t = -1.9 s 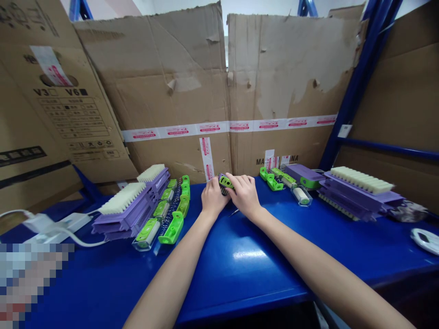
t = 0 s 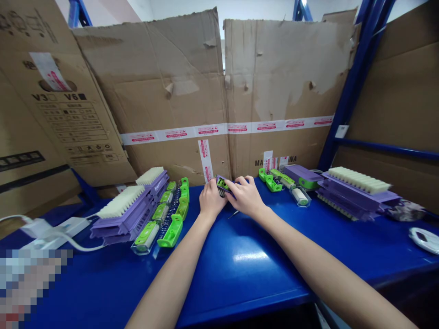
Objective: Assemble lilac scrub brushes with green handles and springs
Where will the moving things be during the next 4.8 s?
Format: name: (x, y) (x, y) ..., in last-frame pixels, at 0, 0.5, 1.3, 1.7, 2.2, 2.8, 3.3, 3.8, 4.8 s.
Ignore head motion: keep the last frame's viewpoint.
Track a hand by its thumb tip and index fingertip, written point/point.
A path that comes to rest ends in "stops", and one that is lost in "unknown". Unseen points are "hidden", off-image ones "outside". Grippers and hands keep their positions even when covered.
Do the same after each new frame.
left hand: (222, 191)/(216, 181) (219, 190)/(217, 182) (227, 191)/(216, 173) (232, 195)/(223, 177) (230, 193)/(228, 182) (224, 192)/(227, 182) stops
right hand: (227, 192)/(224, 181) (226, 195)/(220, 184) (230, 193)/(228, 175) (237, 188)/(229, 175) (242, 185)/(233, 173) (240, 187)/(230, 176) (273, 172)/(274, 172) (292, 193)/(294, 186) (257, 191)/(255, 185)

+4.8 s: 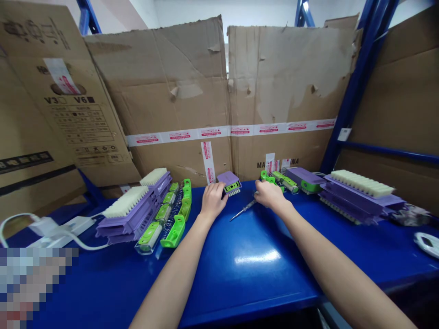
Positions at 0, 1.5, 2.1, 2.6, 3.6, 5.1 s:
small green brush insert with white bristles: hidden hidden hidden (246, 187) (231, 190) (233, 187)

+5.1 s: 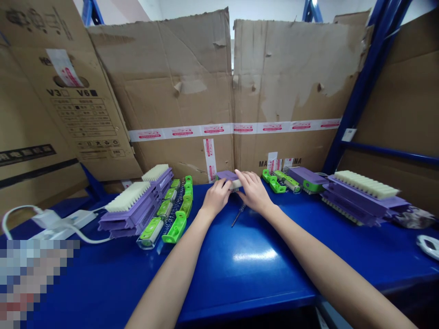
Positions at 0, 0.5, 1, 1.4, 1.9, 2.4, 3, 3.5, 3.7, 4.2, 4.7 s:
lilac scrub brush with green end pieces: (228, 178) (229, 181) (232, 178) (231, 180) (234, 182) (239, 180) stops
small green brush insert with white bristles: (235, 185) (230, 178) (224, 172) (221, 176) (222, 185) (224, 183) (221, 184) (221, 183) (225, 184) stops
left hand: (229, 189)/(231, 183) (226, 185)/(226, 178) (225, 179)/(221, 174) (225, 183)/(221, 177) (228, 191)/(224, 184) (230, 188)/(226, 182) (227, 185)/(226, 182) (226, 186)/(224, 177) (229, 187)/(228, 177) (221, 174)/(235, 187) (223, 177)/(231, 188)
right hand: (239, 189)/(235, 170) (243, 189)/(237, 169) (236, 191)/(236, 168) (236, 186)/(232, 166) (238, 189)/(229, 171) (235, 191)/(224, 173) (236, 191)/(225, 172) (237, 191)/(226, 172) (238, 191)/(227, 173) stops

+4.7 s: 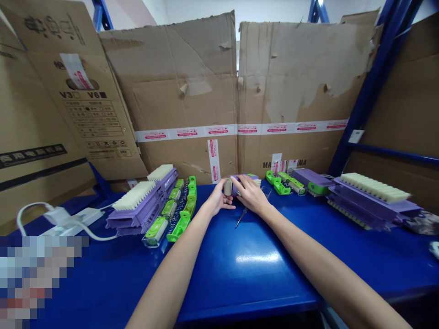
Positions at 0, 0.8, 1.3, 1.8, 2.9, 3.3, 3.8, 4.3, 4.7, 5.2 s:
lilac scrub brush with green end pieces: (242, 184) (242, 184) (240, 184) (239, 183) (231, 187) stops
small green brush insert with white bristles: (228, 187) (230, 188) (231, 184) (231, 183) (236, 188) (236, 188) (239, 188) (241, 190) (239, 189) (237, 188)
clear plastic cap: hidden hidden hidden hidden (262, 199) (261, 191) (249, 189) (247, 189) (244, 188) (240, 188)
left hand: (227, 178)/(234, 189) (229, 178)/(234, 188) (227, 175)/(232, 187) (223, 174)/(229, 184) (228, 193)/(226, 177) (224, 191)/(225, 178) (223, 193)/(225, 177) (224, 193)/(228, 178) (223, 191)/(225, 177) (224, 191)/(225, 177)
right hand: (239, 193)/(230, 177) (241, 194)/(233, 176) (241, 193)/(235, 173) (240, 192)/(236, 171) (252, 182)/(254, 168) (259, 198)/(258, 174) (251, 196)/(242, 170) (253, 192)/(237, 172) (249, 191)/(233, 173) (234, 195)/(235, 171)

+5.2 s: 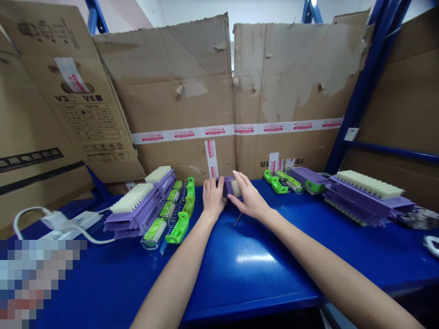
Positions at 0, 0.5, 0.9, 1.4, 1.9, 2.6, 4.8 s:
lilac scrub brush with green end pieces: (229, 186) (232, 189) (233, 188) (233, 188) (234, 189) (237, 181) (294, 155)
small green brush insert with white bristles: (235, 187) (240, 190) (242, 188) (240, 185) (243, 187) (253, 180) hidden
clear plastic cap: (237, 187) (242, 187) (244, 186) (242, 185) (244, 187) (254, 181) hidden
left hand: (222, 191)/(222, 177) (222, 193)/(227, 180) (224, 193)/(227, 179) (226, 193)/(226, 180) (228, 194)/(230, 180) (223, 190)/(220, 171) (237, 187)/(240, 194)
right hand: (232, 194)/(232, 171) (237, 188)/(242, 172) (239, 187)/(243, 170) (236, 188)/(242, 168) (237, 188)/(242, 170) (246, 180)/(252, 164) (287, 158)/(295, 142)

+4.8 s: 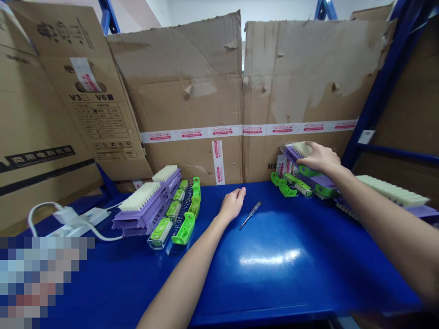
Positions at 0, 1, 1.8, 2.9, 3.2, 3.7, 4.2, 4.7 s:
lilac scrub brush with green end pieces: (304, 157) (320, 174) (324, 172) stops
lilac scrub brush body with white bristles: (390, 196) (390, 196) (390, 196) (384, 191) (323, 167) (243, 187) (246, 188) (247, 188)
left hand: (244, 188)/(246, 196) (245, 189)/(247, 196) (244, 199)/(242, 197) (245, 200)/(243, 198) (245, 200)/(243, 197) (241, 199)/(236, 181) (240, 199)/(237, 183) (244, 198)/(238, 186)
right hand: (296, 160)/(305, 144) (311, 170)/(319, 163) (259, 189)/(259, 192) (347, 172)/(363, 172) (308, 170)/(317, 146) (248, 195)/(238, 176) (245, 196)/(246, 172) (251, 190)/(255, 178)

